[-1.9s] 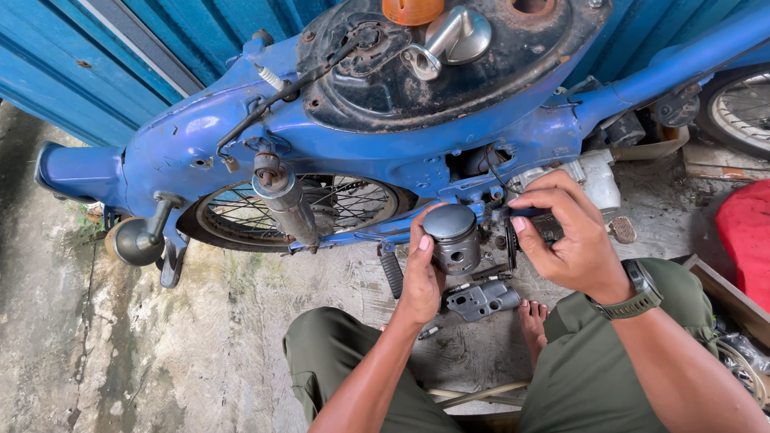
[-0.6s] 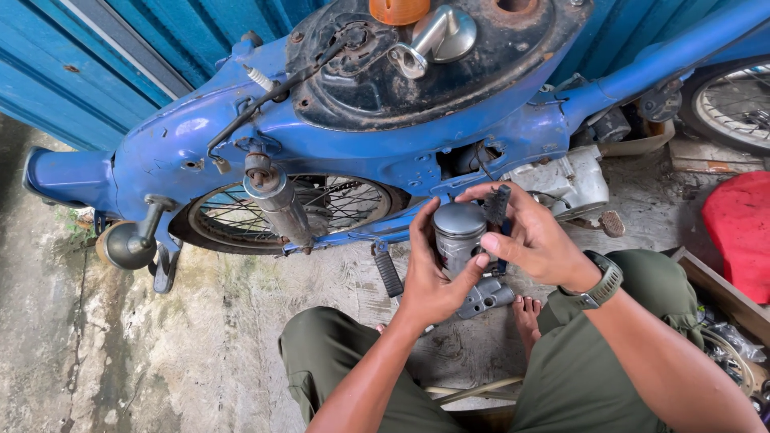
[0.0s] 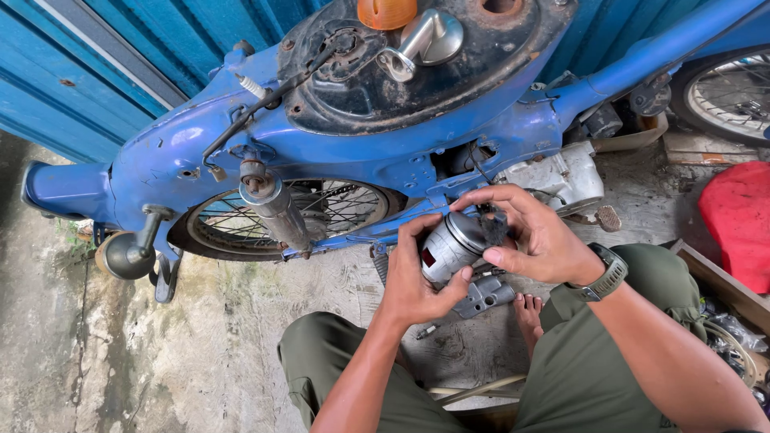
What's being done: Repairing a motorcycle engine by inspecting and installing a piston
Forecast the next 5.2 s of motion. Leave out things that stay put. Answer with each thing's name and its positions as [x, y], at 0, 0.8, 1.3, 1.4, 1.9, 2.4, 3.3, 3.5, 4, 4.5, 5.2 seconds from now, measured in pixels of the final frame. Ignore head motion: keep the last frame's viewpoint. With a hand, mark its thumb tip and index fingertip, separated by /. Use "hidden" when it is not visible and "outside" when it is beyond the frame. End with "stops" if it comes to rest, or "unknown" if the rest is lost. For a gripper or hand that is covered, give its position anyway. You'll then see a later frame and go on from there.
blue brush with black bristles: [497, 231] [508, 241] [510, 241] [509, 241] [508, 246] [505, 251] [507, 246] [518, 239] [506, 227] [504, 237] [497, 238]
thin metal piston ring: [467, 235] [480, 238] [482, 240] [482, 241] [481, 247] [475, 250] [470, 243] [464, 232] [456, 226] [459, 228] [450, 232]
left hand: [465, 273]/[433, 215] [463, 270]/[454, 220] [459, 270]/[457, 222] [460, 270]/[457, 222] [465, 274]/[455, 226] [474, 282]/[449, 219] [475, 275]/[448, 207] [457, 253]/[445, 209] [460, 250]/[435, 201] [457, 254]/[435, 201] [457, 247]/[432, 206]
right hand: [484, 250]/[468, 196] [481, 270]/[466, 204] [482, 269]/[461, 208] [483, 273]/[461, 208] [479, 273]/[460, 219] [475, 276]/[457, 225] [481, 272]/[458, 217] [482, 257]/[476, 207] [475, 243]/[470, 203] [475, 245]/[467, 201] [471, 245]/[464, 215]

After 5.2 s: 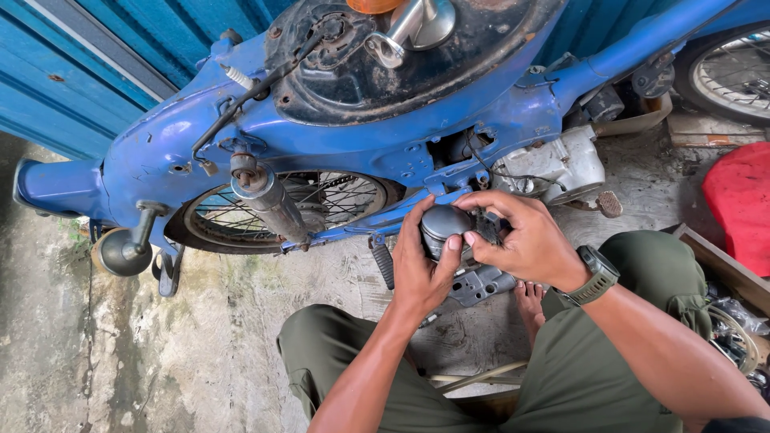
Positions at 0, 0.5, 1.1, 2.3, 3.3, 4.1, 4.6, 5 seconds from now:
silver metal piston: [445, 231] [446, 231] [445, 232] [462, 258] [474, 254] [483, 256] [486, 260] [477, 260]
blue brush with black bristles: [494, 227] [497, 222] [503, 214] [518, 229] [533, 250] [524, 213] [532, 249] [580, 241]
thin metal piston ring: [446, 223] [447, 223] [446, 225] [471, 235] [479, 244] [491, 245] [498, 251] [527, 236]
left hand: [454, 237]/[428, 196] [451, 240]/[431, 198] [455, 243]/[434, 203] [446, 233]/[474, 208] [480, 273]/[473, 210] [505, 273]/[484, 218] [505, 307]/[485, 210] [467, 243]/[484, 223]
right hand: [468, 235]/[460, 205] [470, 233]/[464, 203] [466, 231]/[459, 197] [499, 225]/[488, 235] [519, 236]/[500, 252] [488, 220]/[494, 220] [503, 236]/[501, 244] [543, 222]/[541, 220]

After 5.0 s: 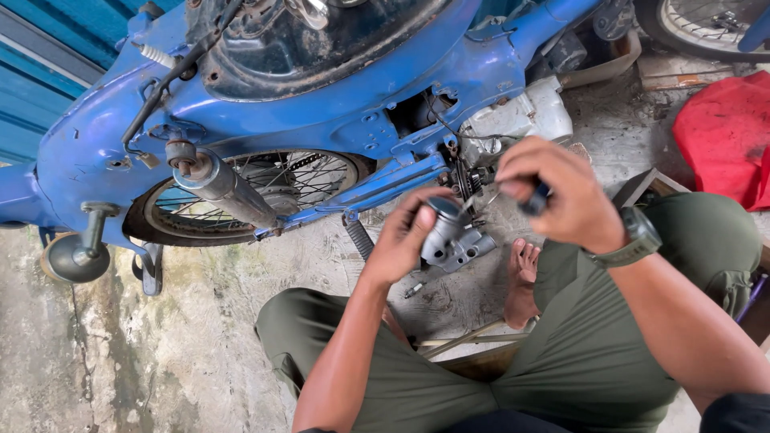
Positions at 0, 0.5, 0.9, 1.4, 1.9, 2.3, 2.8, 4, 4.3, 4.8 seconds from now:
silver metal piston: [440, 226] [402, 200] [397, 202] [409, 202] [412, 204] [414, 206] [438, 207] [450, 206] stops
blue brush with black bristles: [537, 196] [525, 181] [508, 202] [515, 199] [513, 200] [516, 197] [506, 207] [501, 210] stops
thin metal piston ring: [485, 196] [497, 175] hidden hidden hidden hidden hidden hidden hidden hidden
thin metal piston ring: [445, 210] [399, 181] [393, 184] [406, 184] [409, 186] [412, 189] [439, 197] [452, 197] stops
left hand: [428, 209]/[446, 187] [376, 180]/[392, 168] [384, 185]/[387, 169] [392, 187]/[400, 169] [393, 190]/[406, 171] [414, 199]/[410, 167] [461, 227]/[422, 171] [453, 228]/[433, 175] [444, 214]/[435, 174] [450, 214]/[432, 174]
right hand: [500, 180]/[497, 178] [521, 193]/[518, 180] [505, 209]/[498, 194] [504, 204]/[497, 190] [502, 208]/[494, 194] [508, 208]/[499, 196] [466, 218]/[458, 176] [461, 223]/[460, 177] [461, 222]/[461, 180] [463, 217]/[457, 175]

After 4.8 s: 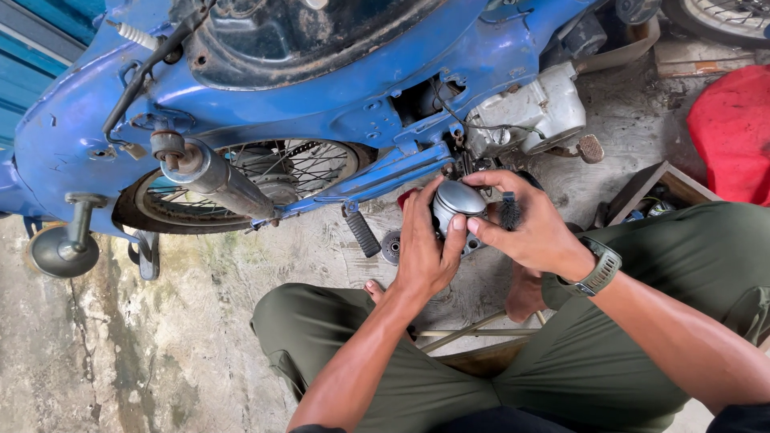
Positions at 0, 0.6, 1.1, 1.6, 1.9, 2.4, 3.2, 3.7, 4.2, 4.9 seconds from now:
silver metal piston: [458, 208] [459, 209] [457, 209] [465, 214] [466, 214] [467, 215] [451, 206] [395, 180] [362, 175] [409, 154]
blue brush with black bristles: [509, 216] [508, 218] [504, 217] [502, 223] [503, 221] [506, 215] [538, 189] [593, 164] [579, 167] [571, 170]
thin metal piston ring: [461, 200] [461, 201] [460, 201] [470, 205] [471, 206] [471, 207] [500, 154] [552, 129] [538, 130] [527, 137]
left hand: [459, 218]/[440, 175] [461, 222]/[441, 177] [461, 221]/[440, 182] [470, 226]/[451, 184] [472, 226]/[454, 184] [470, 229]/[453, 184] [441, 205]/[434, 167] [376, 182]/[370, 160] [367, 179]/[343, 149] [425, 166]/[395, 139]
right hand: [472, 221]/[467, 176] [474, 224]/[473, 175] [474, 222]/[465, 176] [481, 226]/[465, 175] [487, 228]/[469, 179] [491, 224]/[474, 177] [496, 191]/[499, 174] [571, 127]/[572, 176] [553, 134]/[536, 148] [545, 141]/[527, 159]

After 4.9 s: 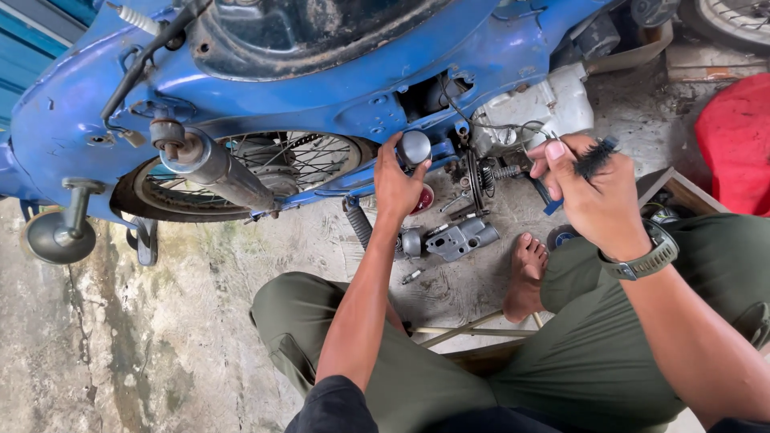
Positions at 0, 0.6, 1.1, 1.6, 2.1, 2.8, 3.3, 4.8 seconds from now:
blue brush with black bristles: [577, 176] [582, 173] [540, 206] [527, 169] [532, 163] [547, 157] [529, 160] [513, 176]
thin metal piston ring: [534, 140] [538, 157] [485, 198] [458, 214] [454, 209] [458, 206] [447, 196] [434, 205]
left hand: [428, 163]/[399, 134] [429, 165]/[387, 135] [437, 199]/[478, 201] [421, 193]/[446, 216] [424, 196]/[447, 219] [428, 197]/[452, 222] [419, 196]/[446, 223] [422, 201]/[434, 164]
right hand: [552, 144]/[533, 161] [561, 142]/[536, 153] [513, 183]/[493, 204] [532, 186]/[534, 142] [514, 170]/[506, 160] [520, 167]/[511, 160] [512, 169]/[504, 165] [492, 192]/[484, 196]

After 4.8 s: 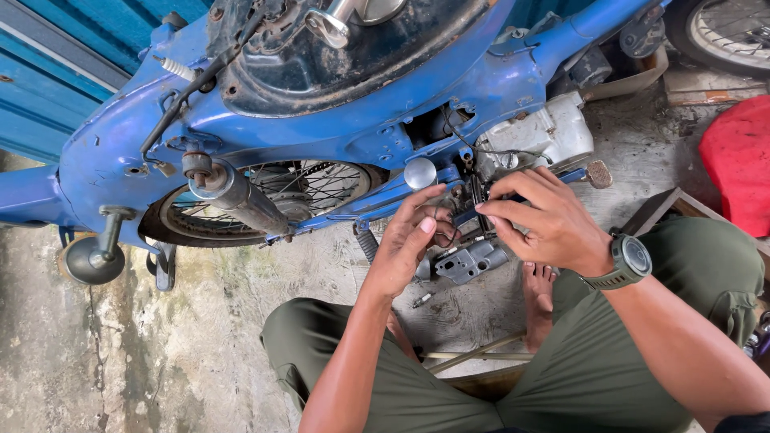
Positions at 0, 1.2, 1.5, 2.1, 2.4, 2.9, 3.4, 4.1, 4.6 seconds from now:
blue brush with black bristles: [511, 196] [519, 200] [519, 201] [512, 216] [507, 220] [494, 234] [483, 231] [486, 244] [483, 246]
thin metal piston ring: [438, 225] [445, 230] [445, 231] [442, 232] [445, 234] [443, 238] [442, 235] [452, 235] [452, 232]
left hand: [426, 221]/[438, 187] [440, 233]/[451, 203] [442, 241]/[450, 206] [458, 255]/[440, 195] [466, 261]/[434, 194] [465, 266]/[431, 196] [462, 264]/[430, 200] [463, 259]/[434, 200] [463, 258]/[429, 202]
right hand: [493, 211]/[485, 215] [492, 215]/[485, 216] [492, 216]/[484, 216] [484, 228]/[476, 218] [482, 229]/[475, 220] [477, 241]/[468, 238] [475, 236]/[461, 232] [482, 241]/[468, 241] [484, 238]/[470, 244]

